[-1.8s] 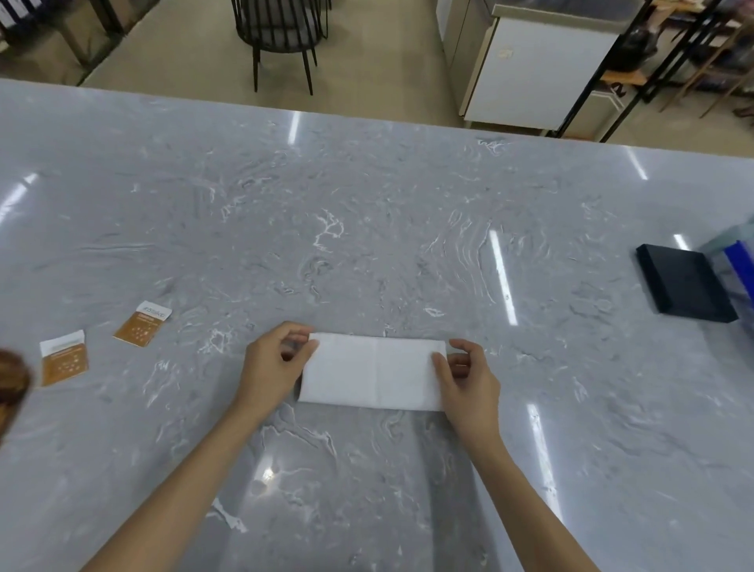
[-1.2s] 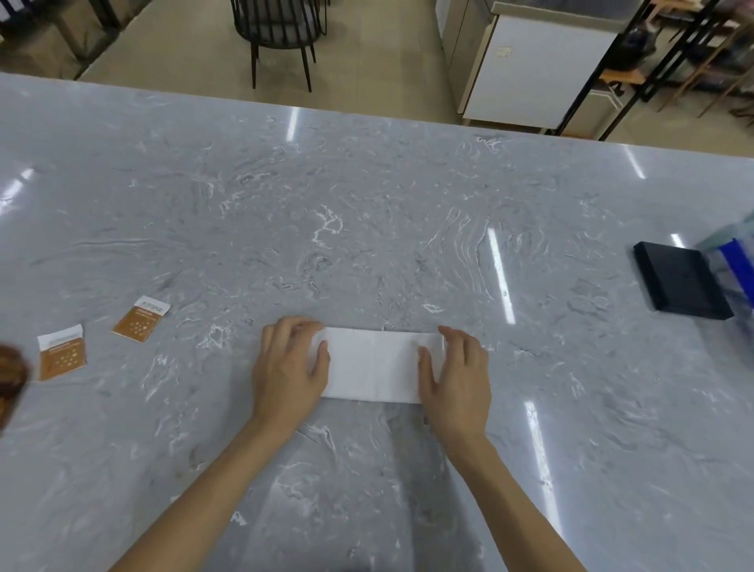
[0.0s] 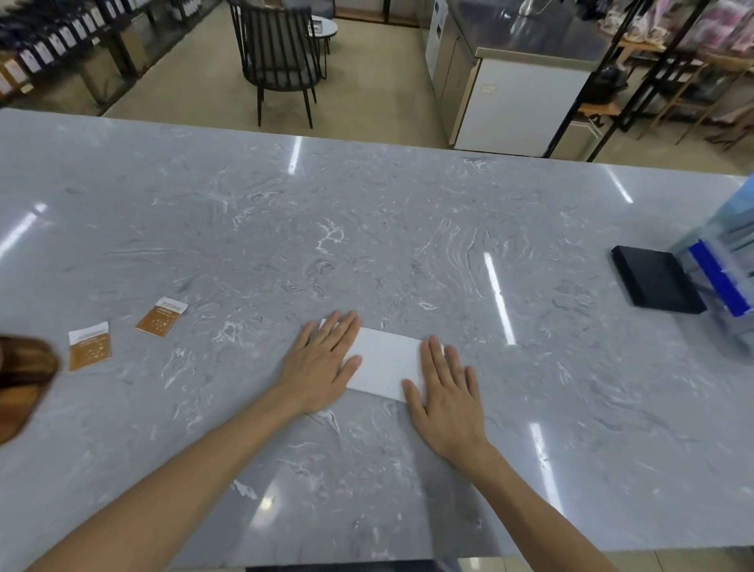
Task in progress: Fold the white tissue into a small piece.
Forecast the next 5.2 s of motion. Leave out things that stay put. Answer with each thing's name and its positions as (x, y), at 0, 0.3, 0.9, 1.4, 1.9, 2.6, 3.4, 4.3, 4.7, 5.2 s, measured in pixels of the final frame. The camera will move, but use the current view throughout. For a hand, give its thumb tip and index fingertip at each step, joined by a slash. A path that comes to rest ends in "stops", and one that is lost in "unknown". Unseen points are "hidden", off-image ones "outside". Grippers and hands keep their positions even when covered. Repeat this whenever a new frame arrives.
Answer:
white tissue: (382, 362) (390, 374) (402, 373) (399, 374) (405, 371) (414, 398) (410, 394) (420, 405) (431, 420) (433, 425)
left hand: (355, 354)/(355, 316) (360, 346)/(376, 316) (365, 338)/(349, 312) (359, 339)/(355, 327) (365, 334)/(369, 327) (402, 448)/(410, 430) (404, 397)/(378, 363) (395, 417)/(400, 400) (425, 452)/(411, 412) (426, 446)/(414, 421)
right hand: (411, 381)/(431, 343) (411, 423)/(426, 380) (437, 353)/(438, 336) (388, 325)/(388, 311) (404, 312)/(399, 311) (453, 414)/(443, 403) (420, 394)/(406, 351) (437, 392)/(435, 378) (466, 411)/(435, 402) (461, 426)/(435, 404)

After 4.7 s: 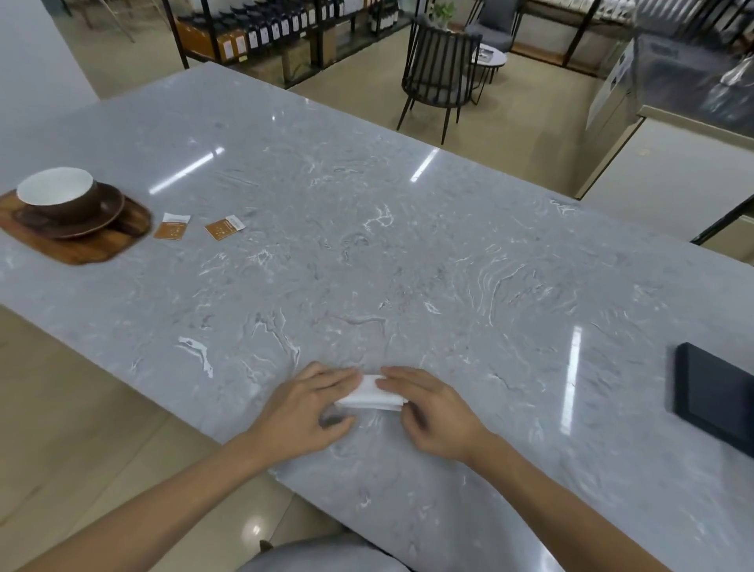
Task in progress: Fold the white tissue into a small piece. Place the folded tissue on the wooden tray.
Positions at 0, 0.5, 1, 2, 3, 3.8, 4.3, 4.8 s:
white tissue: (371, 394) (371, 399) (375, 403) (157, 366) outside outside (19, 198) (24, 196)
left hand: (350, 415)/(358, 378) (352, 408)/(358, 389) (393, 401)/(414, 365) (130, 354)/(137, 341) outside (4, 174)/(13, 165) (46, 184)/(56, 181) (40, 175)/(63, 178)
right hand: (409, 405)/(383, 381) (396, 414)/(384, 384) (406, 400)/(427, 367) (187, 356)/(181, 353) outside outside outside/(19, 209) outside/(20, 206)

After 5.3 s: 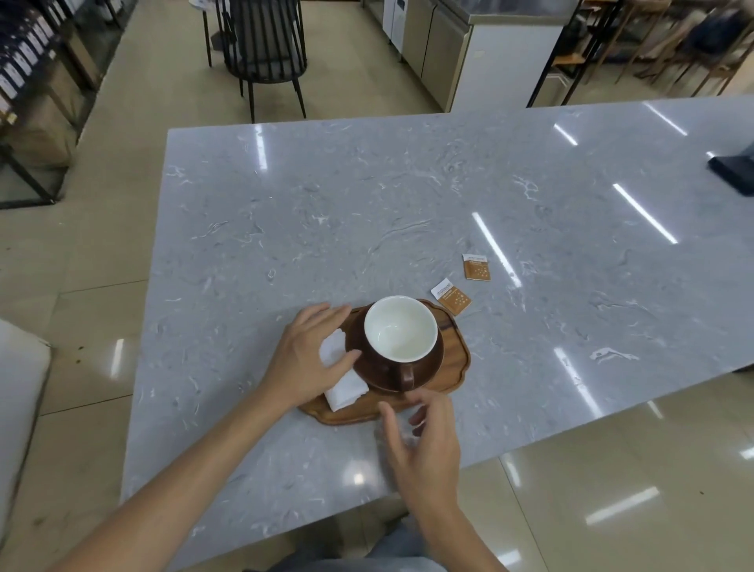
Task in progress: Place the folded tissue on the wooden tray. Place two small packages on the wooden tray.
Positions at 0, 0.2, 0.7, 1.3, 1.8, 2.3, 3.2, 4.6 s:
small orange and white packet: (451, 297) (451, 297) (451, 297) (446, 294) (472, 261) (467, 264) (490, 304) (454, 338)
small orange and white packet: (476, 267) (476, 267) (476, 267) (476, 267) (476, 267) (474, 268) (510, 293) (444, 338)
left hand: (355, 354)/(344, 310) (385, 367)/(369, 305) (393, 352)/(371, 302) (444, 279)/(429, 264) (487, 260)/(482, 254) (474, 268)/(473, 262) (490, 308)/(498, 298) (476, 377)/(462, 354)
right hand: (381, 410)/(403, 397) (399, 395)/(410, 378) (427, 380)/(426, 371) (451, 295)/(457, 284) (480, 262)/(472, 262) (492, 252)/(490, 248) (524, 287)/(518, 264) (451, 322)/(452, 322)

